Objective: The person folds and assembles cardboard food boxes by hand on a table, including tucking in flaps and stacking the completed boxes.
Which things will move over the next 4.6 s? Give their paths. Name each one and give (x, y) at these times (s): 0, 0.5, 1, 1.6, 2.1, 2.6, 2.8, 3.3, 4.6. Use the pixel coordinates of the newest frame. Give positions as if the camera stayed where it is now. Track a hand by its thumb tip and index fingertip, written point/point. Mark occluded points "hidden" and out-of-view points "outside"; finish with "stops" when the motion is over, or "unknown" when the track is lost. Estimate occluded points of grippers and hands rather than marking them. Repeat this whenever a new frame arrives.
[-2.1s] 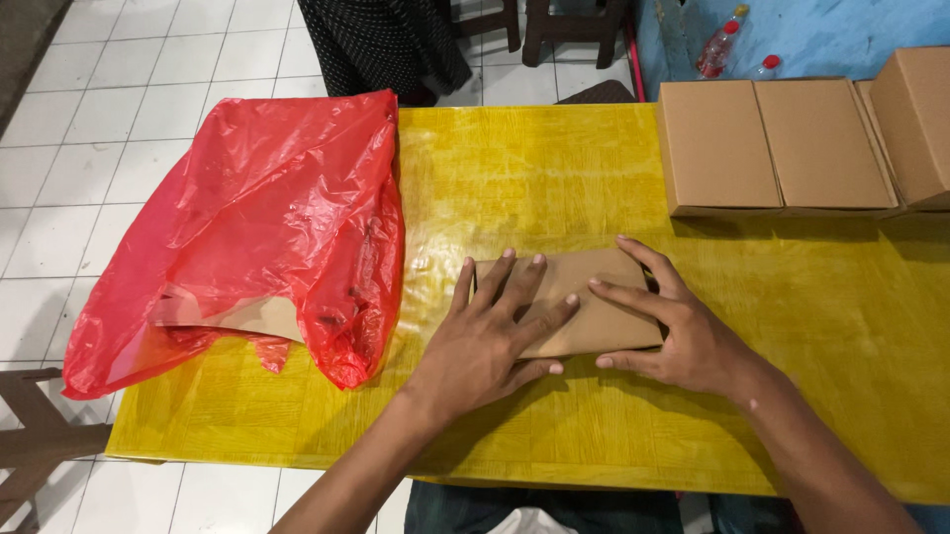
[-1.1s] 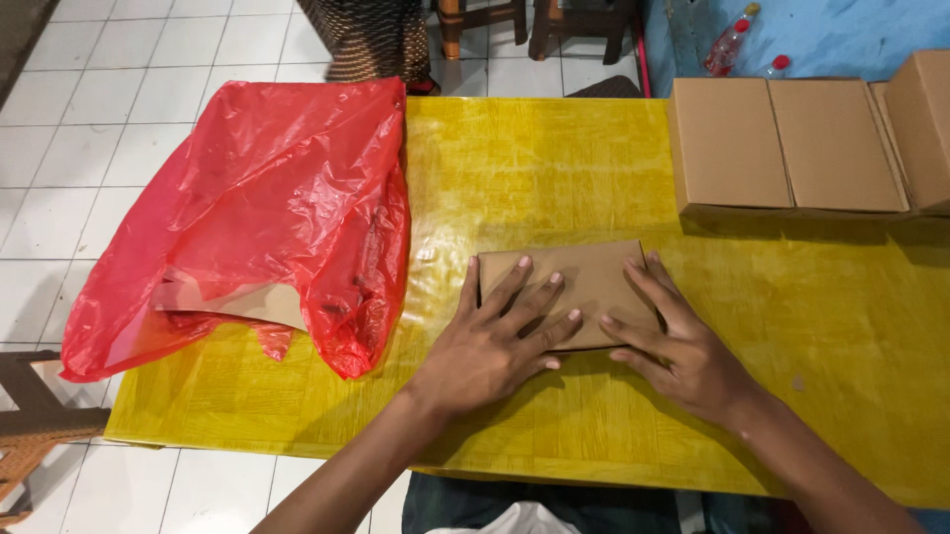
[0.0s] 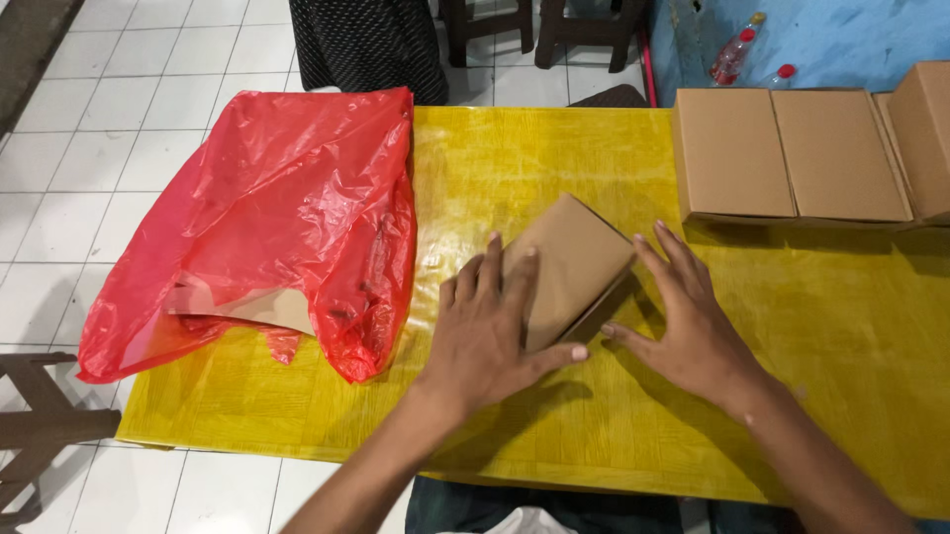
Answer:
brown cardboard food box: (558, 274) (583, 283) (675, 146) (782, 123) (805, 119) (929, 122) (929, 122) hidden hidden
left hand: (574, 347)/(525, 253) (575, 330)/(530, 283) (663, 186)/(607, 153) (771, 148)/(701, 137) (792, 146)/(724, 129) (870, 208)/(806, 157) (897, 344)/(864, 288) (818, 344)/(826, 320) (615, 189)/(620, 180)
right hand: (607, 334)/(635, 236) (625, 359)/(639, 313) (820, 281)/(852, 241) outside outside outside outside (827, 328)/(853, 307) (687, 258)/(728, 213)

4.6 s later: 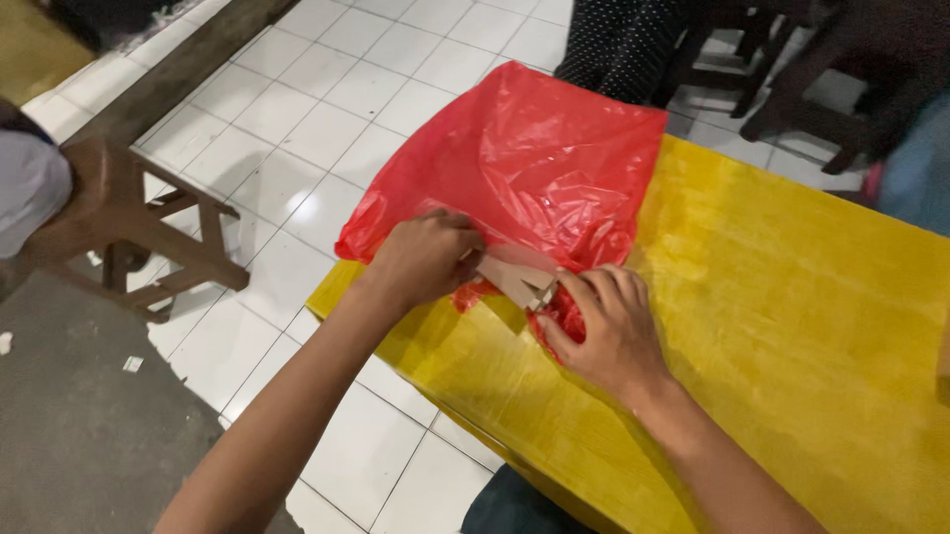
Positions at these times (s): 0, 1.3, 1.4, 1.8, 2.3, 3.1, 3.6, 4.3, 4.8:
brown cardboard food box: hidden (472, 177) (459, 175) (458, 265) (436, 389) (408, 397) (402, 412) (392, 419) (395, 415)
left hand: (469, 265)/(471, 256) (514, 228)/(438, 200) (490, 224)/(417, 204) (364, 250)/(355, 224) (352, 356)/(368, 357) (422, 324)/(424, 316) (414, 311)/(424, 299) (468, 364)/(455, 348) (460, 336)/(456, 329)
right hand: (542, 317)/(563, 271) (553, 365)/(564, 337) (550, 364)/(562, 337) (582, 360)/(584, 342) (506, 313)/(514, 280) (475, 323)/(480, 298) (477, 339)/(477, 307) (490, 333)/(487, 312) (490, 332)/(485, 313)

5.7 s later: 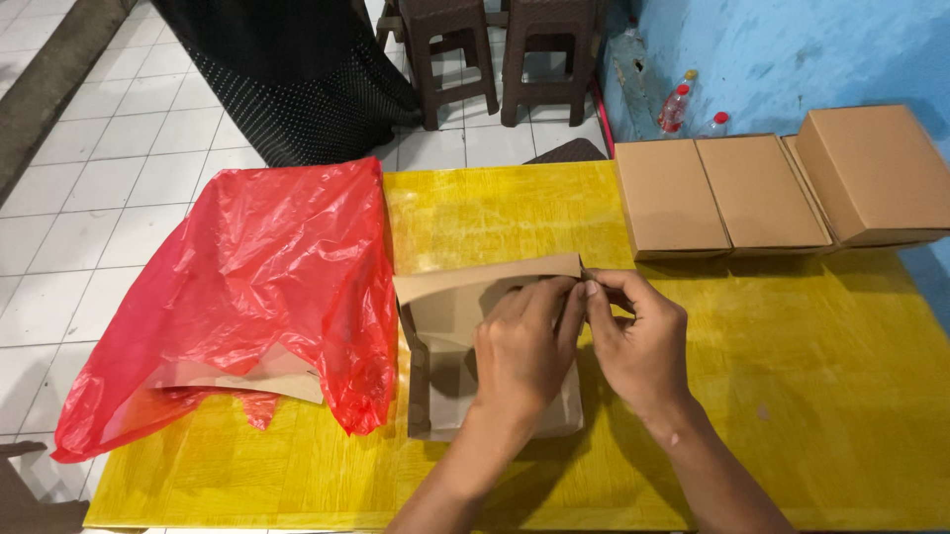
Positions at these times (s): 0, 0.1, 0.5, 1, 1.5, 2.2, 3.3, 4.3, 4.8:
brown cardboard food box: (490, 349) (496, 353) (498, 356) (495, 357) (483, 344) (490, 350) (532, 343) (566, 356) (565, 358)
left hand: (581, 289)/(570, 284) (580, 295)/(574, 285) (579, 296)/(570, 290) (574, 298)/(568, 290) (558, 295)/(548, 285) (554, 315)/(543, 300) (449, 319)/(426, 297) (470, 323)/(464, 298) (466, 319)/(462, 296)
right hand: (588, 287)/(588, 277) (594, 287)/(592, 280) (591, 290)/(588, 281) (585, 294)/(588, 280) (588, 284)/(583, 279) (585, 277)/(592, 272) (468, 328)/(471, 303) (486, 311)/(489, 301) (487, 309)/(493, 304)

